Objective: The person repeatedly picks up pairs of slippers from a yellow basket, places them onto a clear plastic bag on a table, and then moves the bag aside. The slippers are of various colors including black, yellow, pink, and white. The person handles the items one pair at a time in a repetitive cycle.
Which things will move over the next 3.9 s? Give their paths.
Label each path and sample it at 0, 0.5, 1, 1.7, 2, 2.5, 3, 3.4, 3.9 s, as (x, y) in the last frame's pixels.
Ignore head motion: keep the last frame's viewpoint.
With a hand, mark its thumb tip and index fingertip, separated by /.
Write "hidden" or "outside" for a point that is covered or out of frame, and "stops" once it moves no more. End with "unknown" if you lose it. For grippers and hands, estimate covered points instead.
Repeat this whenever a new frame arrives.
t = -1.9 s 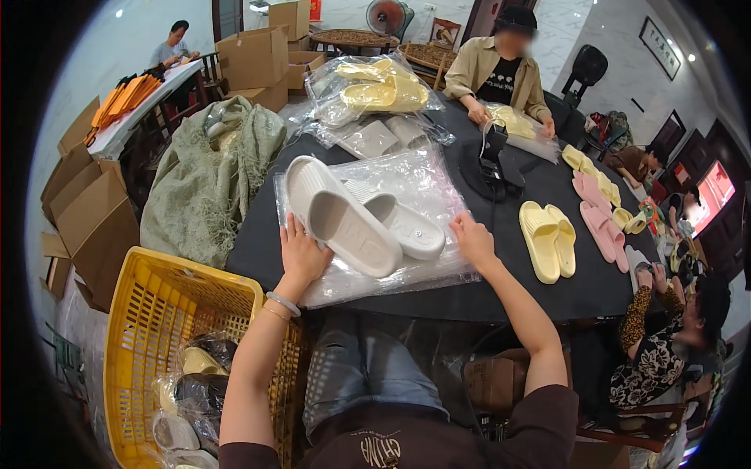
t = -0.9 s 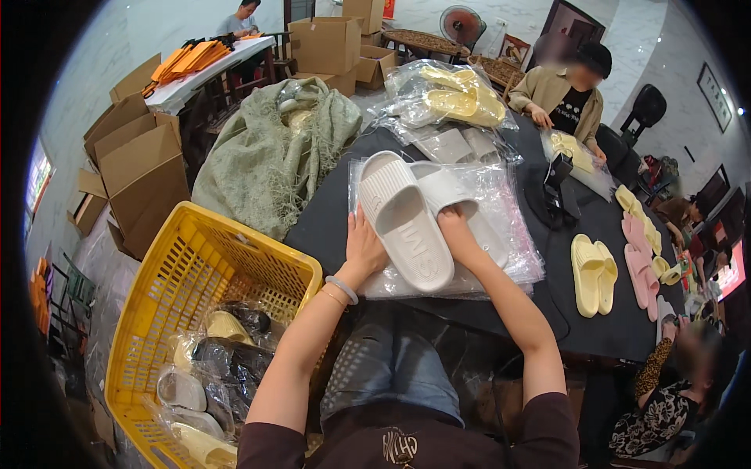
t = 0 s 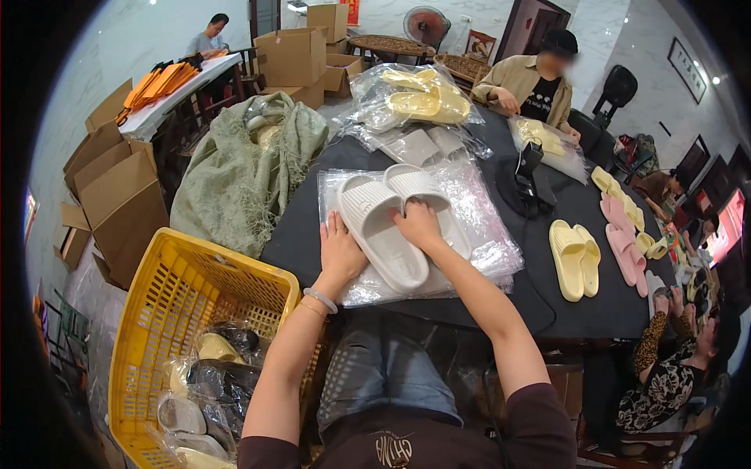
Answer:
pair of white slippers: (402, 225) (401, 231) (455, 221) (450, 222) (408, 208) (416, 218) (464, 214) stops
left hand: (368, 239)/(351, 212) (370, 245)/(356, 217) (374, 240)/(349, 213) (346, 201)/(328, 185) (350, 208)/(337, 190) (347, 204)/(335, 186) stops
right hand: (394, 212)/(407, 207) (399, 216)/(407, 218) (453, 207)/(462, 208) (452, 208)/(460, 207) (412, 200)/(416, 200) (414, 205)/(422, 206) (464, 202)/(471, 204) stops

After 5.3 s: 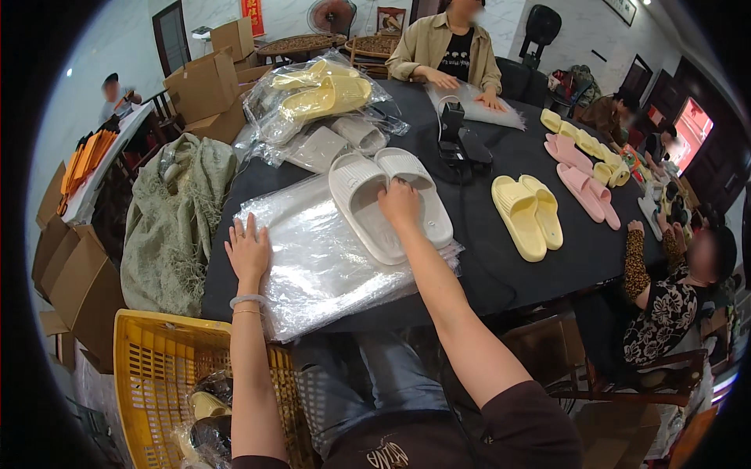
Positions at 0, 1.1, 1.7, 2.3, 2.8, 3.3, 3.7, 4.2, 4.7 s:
pair of white slippers: (390, 203) (390, 204) (388, 202) (387, 199) (332, 210) (340, 259) (401, 229) stops
right hand: (384, 190)/(392, 186) (384, 190)/(393, 187) (387, 189)/(397, 187) (390, 186)/(402, 186) (336, 197)/(343, 192) (339, 251)/(349, 243) (400, 214)/(409, 210) stops

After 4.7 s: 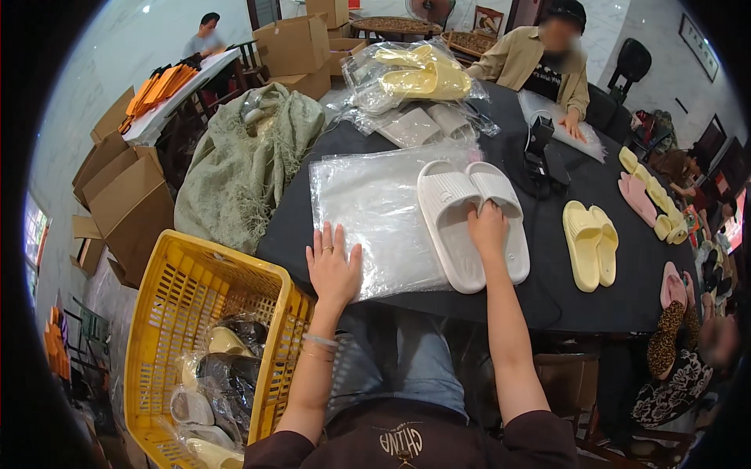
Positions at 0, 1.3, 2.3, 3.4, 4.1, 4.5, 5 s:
pair of white slippers: (473, 223) (527, 211) (591, 235) (572, 290) stops
left hand: (356, 248)/(338, 227) (354, 250)/(337, 228) (356, 252)/(336, 230) (322, 237)/(310, 219) (195, 445)/(182, 440) (219, 460)/(196, 446) (192, 456)/(191, 461)
right hand: (474, 211)/(483, 207) (530, 198)/(531, 197) (598, 235)/(612, 239) (422, 199)/(415, 194) (420, 202)/(413, 197) stops

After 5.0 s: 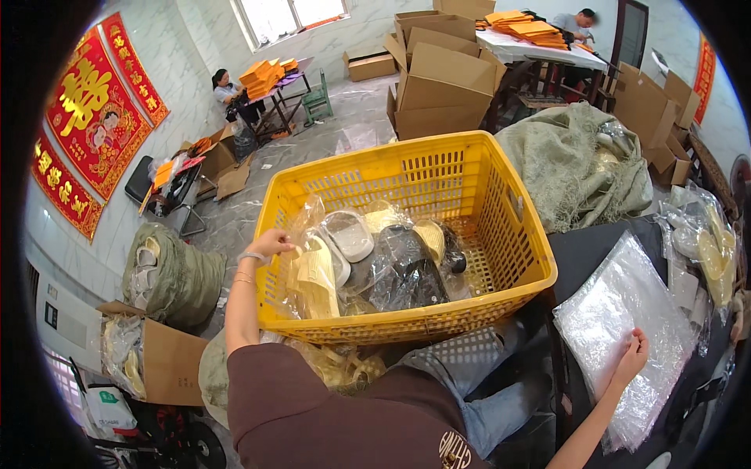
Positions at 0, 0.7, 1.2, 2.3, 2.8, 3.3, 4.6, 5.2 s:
pair of yellow slippers: (312, 277) (342, 253) (340, 260) (357, 216) (630, 216) (655, 321) (641, 347) (639, 348)
clear plastic bag: (310, 263) (349, 239) (346, 243) (351, 204) (620, 195) (651, 302) (646, 328) (641, 320)
left hand: (294, 248)/(286, 248) (341, 204)/(341, 211) (333, 232)/(312, 235) (323, 169)/(337, 173) (574, 145)/(598, 159) (630, 297)/(630, 300) (565, 293)/(558, 297) (627, 228)/(608, 226)
right hand: (635, 338)/(635, 329) (635, 339)/(635, 330) (635, 339)/(634, 330) (635, 335)/(633, 327) (680, 334)/(672, 312) (678, 360)/(688, 345) (684, 368)/(680, 359) (654, 364)/(657, 353)

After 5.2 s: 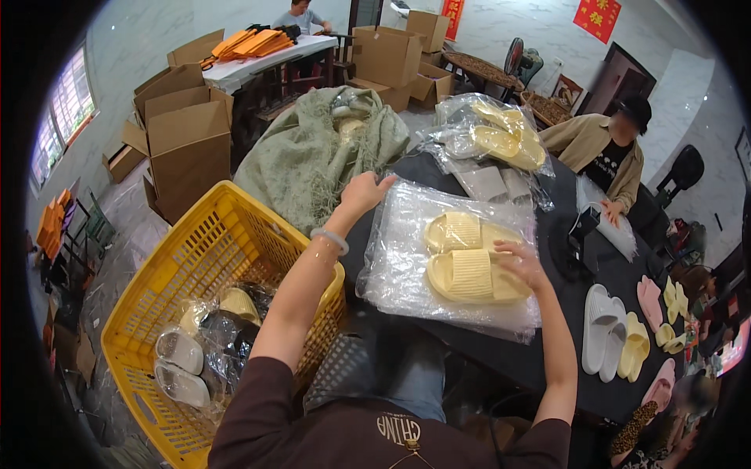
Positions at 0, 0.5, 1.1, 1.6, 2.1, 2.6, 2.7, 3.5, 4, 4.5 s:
pair of yellow slippers: (475, 259) (470, 262) (527, 241) (590, 222) (393, 227) (451, 242) (465, 244) (525, 251) (398, 290) (497, 297)
clear plastic bag: (449, 249) (447, 251) (456, 229) (461, 261) stops
left hand: (390, 180)/(373, 189) (376, 185)/(367, 189) (384, 235)/(393, 214) (395, 214)/(392, 193) (407, 235)/(414, 219) (414, 228)/(409, 206) (413, 224)/(404, 203) (403, 260)/(399, 240) (393, 289)/(394, 269) (393, 281)/(390, 258)
right hand: (502, 259)/(498, 249) (474, 264)/(469, 248) (529, 240)/(528, 232) (606, 222)/(604, 205) (397, 207)/(401, 208) (454, 229)/(460, 229) (468, 229)/(473, 230) (527, 238)/(532, 239) (400, 284)/(407, 276) (503, 288)/(511, 288)

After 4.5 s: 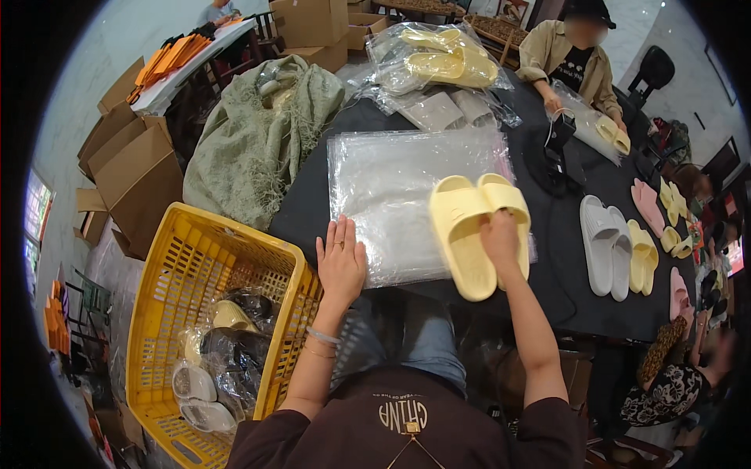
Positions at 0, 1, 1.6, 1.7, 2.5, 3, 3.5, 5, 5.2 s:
pair of yellow slippers: (480, 232) (574, 250) (610, 261) (595, 252) stops
bagged pair of white slippers: (199, 397) (199, 397) (199, 397) (199, 397) (199, 397) (202, 398) (197, 395) (401, 192) (392, 195)
left hand: (359, 246)/(349, 222) (356, 246)/(347, 221) (363, 245)/(350, 221) (359, 247)/(345, 223) (366, 245)/(348, 221) (177, 369)/(166, 366) (181, 402)/(177, 401) (323, 187)/(312, 176) (307, 191)/(296, 201)
right hand: (483, 221)/(492, 218) (584, 242)/(580, 231) (611, 248)/(616, 242) (608, 234)/(613, 225) (444, 182)/(443, 171) (445, 181)/(443, 171) (441, 187)/(440, 175) (504, 167)/(504, 156) (507, 163)/(508, 156)

